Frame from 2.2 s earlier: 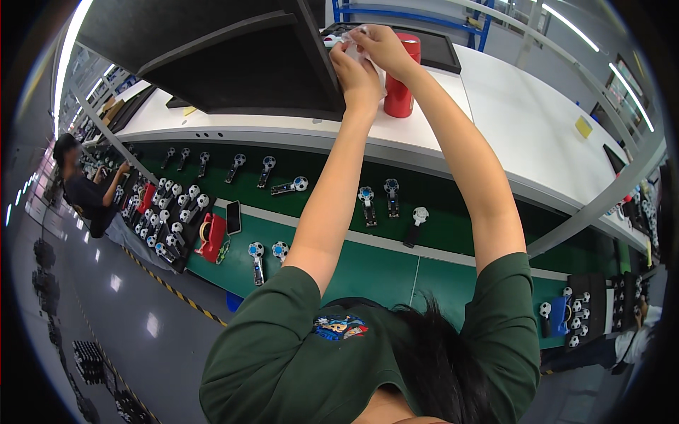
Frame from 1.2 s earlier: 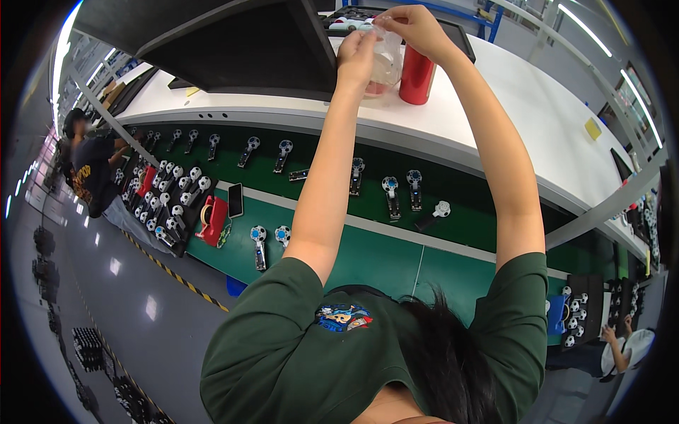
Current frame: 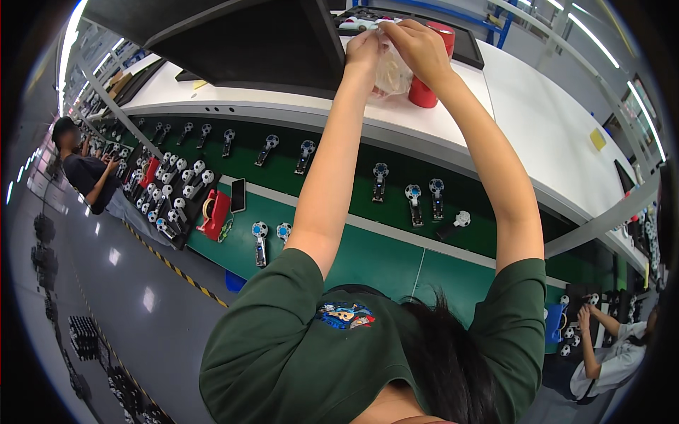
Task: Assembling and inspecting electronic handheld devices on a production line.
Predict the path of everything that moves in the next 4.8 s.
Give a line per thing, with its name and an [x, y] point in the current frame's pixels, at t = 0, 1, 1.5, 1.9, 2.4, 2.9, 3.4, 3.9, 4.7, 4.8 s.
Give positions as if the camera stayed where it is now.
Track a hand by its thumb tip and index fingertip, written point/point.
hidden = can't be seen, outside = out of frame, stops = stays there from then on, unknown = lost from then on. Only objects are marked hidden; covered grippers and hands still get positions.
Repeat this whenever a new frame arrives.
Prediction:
red food bowl in a clear plastic bag: [390, 70] [368, 73] [348, 70] [348, 67] [356, 42] [413, 48] stops
soccer-ball handheld device: [437, 198] [437, 198] [437, 198] [437, 198] [437, 198] [437, 198] [474, 200] [498, 202] [331, 244] [323, 251]
soccer-ball handheld device: [379, 182] [379, 182] [379, 182] [379, 182] [379, 182] [379, 182] [450, 174] [501, 169] [326, 236] [319, 240]
left hand: [374, 30]/[383, 32] [371, 36]/[376, 31] [322, 45]/[323, 45] [332, 74]/[329, 52] [358, 60]/[340, 42] [369, 208]/[368, 200] [429, 205]/[445, 203] [431, 206]/[430, 209] [348, 264]/[354, 251] [344, 263]/[350, 250]
right hand: [394, 38]/[384, 28] [382, 40]/[371, 28] [380, 75]/[376, 65] [392, 64]/[412, 43] [379, 69]/[409, 47] [442, 223]/[443, 223] [475, 221]/[475, 213] [454, 255]/[451, 253] [378, 274]/[384, 253] [371, 276]/[379, 254]

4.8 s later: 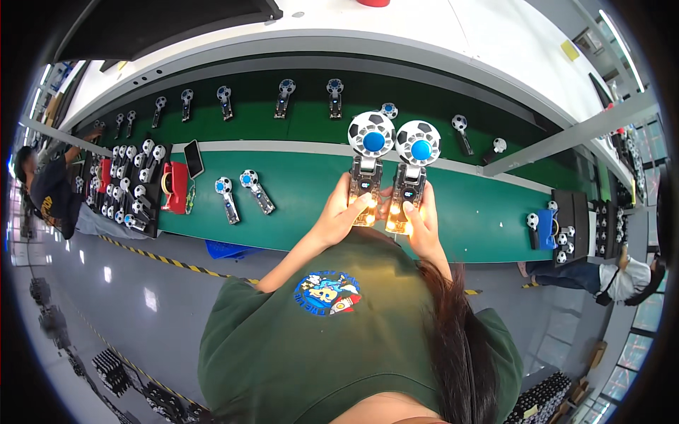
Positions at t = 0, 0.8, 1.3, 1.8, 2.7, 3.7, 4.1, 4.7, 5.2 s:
soccer-ball handheld device: [411, 176] [399, 297] [378, 354] [387, 326] [605, 358] hidden hidden [482, 140] [482, 140]
soccer-ball handheld device: [368, 167] [349, 287] [329, 295] [335, 263] [96, 226] hidden hidden [398, 113] [398, 113]
soccer-ball handheld device: [386, 111] [386, 111] [386, 111] [386, 111] [386, 111] hidden hidden [411, 151] [389, 208]
soccer-ball handheld device: [334, 98] [334, 98] [334, 98] [334, 98] [334, 98] hidden hidden [359, 154] [344, 183]
left hand: [367, 196]/[368, 180] [359, 210]/[362, 191] [349, 233]/[351, 206] [347, 228]/[348, 205] [70, 227]/[69, 206] [339, 100]/[354, 100] [395, 100]/[405, 104] [363, 171]/[367, 163] [339, 224]/[347, 199]
right hand: [404, 203]/[405, 178] [397, 218]/[401, 185] [386, 244]/[391, 204] [383, 244]/[392, 209] [577, 403]/[615, 348] [413, 138]/[425, 137] [412, 133]/[413, 133] [403, 177]/[396, 162] [385, 229]/[380, 199]

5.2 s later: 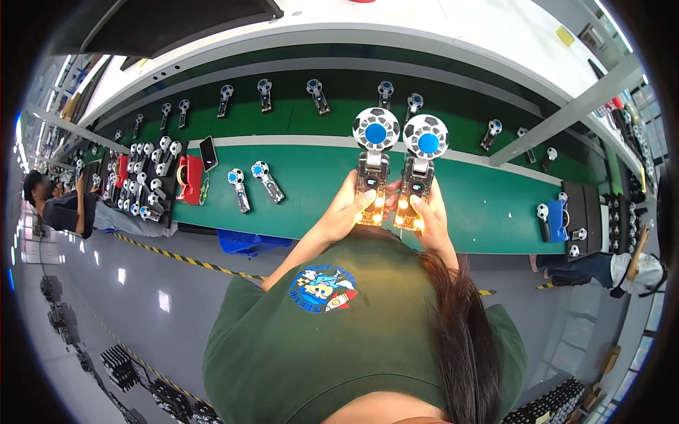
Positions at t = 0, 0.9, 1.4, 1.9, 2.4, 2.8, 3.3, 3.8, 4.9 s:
soccer-ball handheld device: [419, 171] [387, 192] [377, 175] [400, 152] [625, 249] [530, 145] [385, 137] hidden [409, 105]
soccer-ball handheld device: [373, 164] [356, 181] [339, 169] [295, 143] [69, 178] [176, 135] hidden hidden [275, 114]
soccer-ball handheld device: [384, 95] [384, 95] [384, 95] [384, 95] [384, 95] [384, 95] hidden hidden [312, 176]
soccer-ball handheld device: [317, 95] [317, 95] [317, 95] [317, 95] [317, 95] [317, 95] hidden hidden [275, 173]
left hand: [371, 195]/[378, 175] [353, 220]/[358, 188] [338, 206]/[343, 177] [311, 172]/[307, 148] [63, 227]/[74, 185] [196, 147]/[201, 129] [314, 111]/[325, 107] [348, 102]/[362, 101] [282, 196]/[290, 177]
right hand: [414, 199]/[409, 173] [388, 224]/[389, 187] [377, 212]/[382, 176] [388, 189]/[402, 152] [621, 260]/[612, 202] [504, 173]/[491, 152] [394, 121]/[390, 123] [410, 123]/[412, 126] [331, 201]/[327, 184]

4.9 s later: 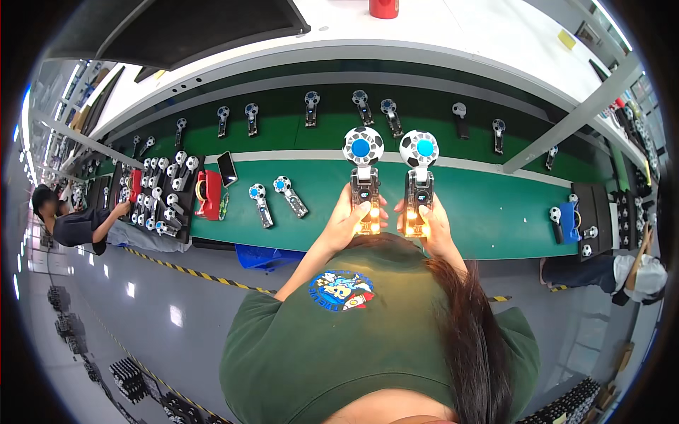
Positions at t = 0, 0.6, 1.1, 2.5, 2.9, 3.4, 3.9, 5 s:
soccer-ball handheld device: [418, 182] [423, 193] [418, 201] [631, 262] [434, 162] hidden hidden [421, 130]
soccer-ball handheld device: [365, 179] [376, 185] [377, 195] [129, 246] [320, 184] hidden hidden [354, 122]
soccer-ball handheld device: [363, 107] [363, 107] [363, 107] [363, 107] [363, 107] [388, 122] [397, 128] [364, 207]
soccer-ball handheld device: [311, 108] [311, 108] [311, 108] [311, 108] [311, 108] hidden hidden [337, 205]
left hand: [366, 203]/[370, 184] [376, 211]/[380, 188] [379, 222]/[380, 193] [106, 264]/[111, 230] [320, 193]/[315, 187] [319, 124]/[332, 122] [342, 127]/[349, 126] [352, 218]/[358, 204]
right hand: [420, 207]/[410, 192] [420, 221]/[414, 198] [415, 232]/[412, 202] [632, 303]/[637, 225] [436, 169]/[444, 153] [417, 136]/[407, 126] [400, 137]/[396, 140] [385, 218]/[380, 204]

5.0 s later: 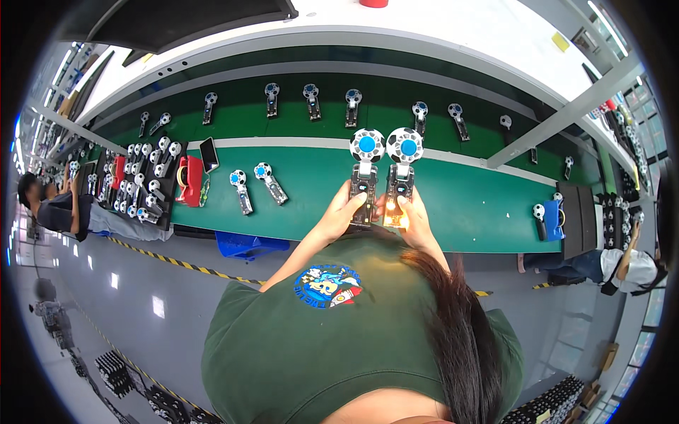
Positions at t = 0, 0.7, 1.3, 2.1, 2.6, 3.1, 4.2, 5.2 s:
soccer-ball handheld device: [401, 176] [395, 182] [397, 172] [552, 137] [455, 127] hidden [401, 107] [401, 107]
soccer-ball handheld device: [365, 176] [356, 179] [346, 167] [175, 110] [234, 132] hidden [346, 104] [346, 104]
soccer-ball handheld device: [312, 101] [312, 101] [312, 101] [312, 101] [312, 101] hidden [357, 138] [352, 166]
soccer-ball handheld device: [272, 100] [272, 100] [272, 100] [272, 100] [272, 100] hidden [324, 139] [316, 162]
left hand: [364, 198]/[369, 184] [358, 205]/[362, 186] [349, 198]/[353, 176] [179, 107]/[191, 95] [255, 147]/[256, 128] [295, 128]/[307, 122] [315, 159]/[320, 149] [308, 195]/[314, 176]
right hand: [399, 200]/[393, 185] [393, 212]/[386, 191] [393, 205]/[384, 182] [575, 155]/[529, 98] [406, 129]/[409, 109] [366, 115]/[350, 112] [354, 165]/[349, 153] [343, 197]/[339, 174]

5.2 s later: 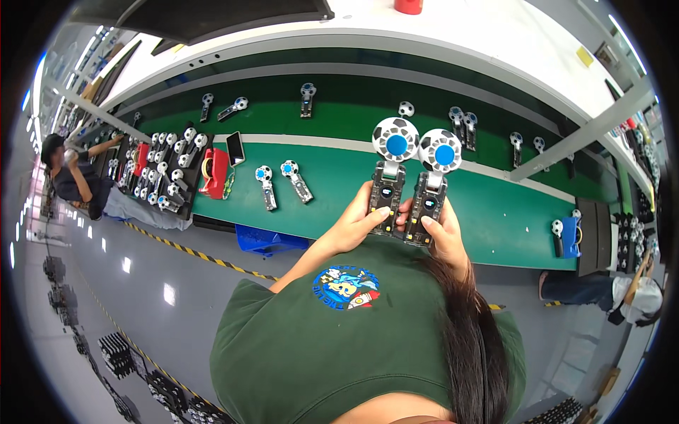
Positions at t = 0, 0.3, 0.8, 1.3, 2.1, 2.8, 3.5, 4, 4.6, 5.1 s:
soccer-ball handheld device: [432, 184] [438, 183] [444, 168] [492, 149] [429, 156] [436, 131] stops
soccer-ball handheld device: [389, 174] [390, 170] [383, 160] [293, 116] [294, 128] [332, 110] stops
soccer-ball handheld device: [307, 100] [307, 100] [307, 100] [307, 100] [307, 100] [307, 100] [342, 112] [373, 124] [370, 133] [358, 139]
soccer-ball handheld device: [232, 108] [232, 108] [232, 108] [232, 108] [232, 108] [259, 111] [286, 128] [337, 139] [358, 145] [345, 151]
left hand: [389, 211]/[393, 191] [386, 207]/[387, 183] [378, 201]/[379, 177] [319, 162]/[295, 120] [291, 124]/[288, 112] [268, 109]/[266, 108] [290, 133]/[287, 139] [333, 152]/[339, 145] [350, 167]/[355, 145] [340, 173]/[342, 150]
right hand: [426, 218]/[420, 192] [423, 217]/[419, 193] [427, 204]/[422, 179] [459, 176]/[461, 141] [405, 144]/[415, 129] [362, 124]/[364, 116] [360, 136]/[358, 140] [372, 155]/[368, 150] [385, 176]/[383, 159] [377, 177]/[374, 160]

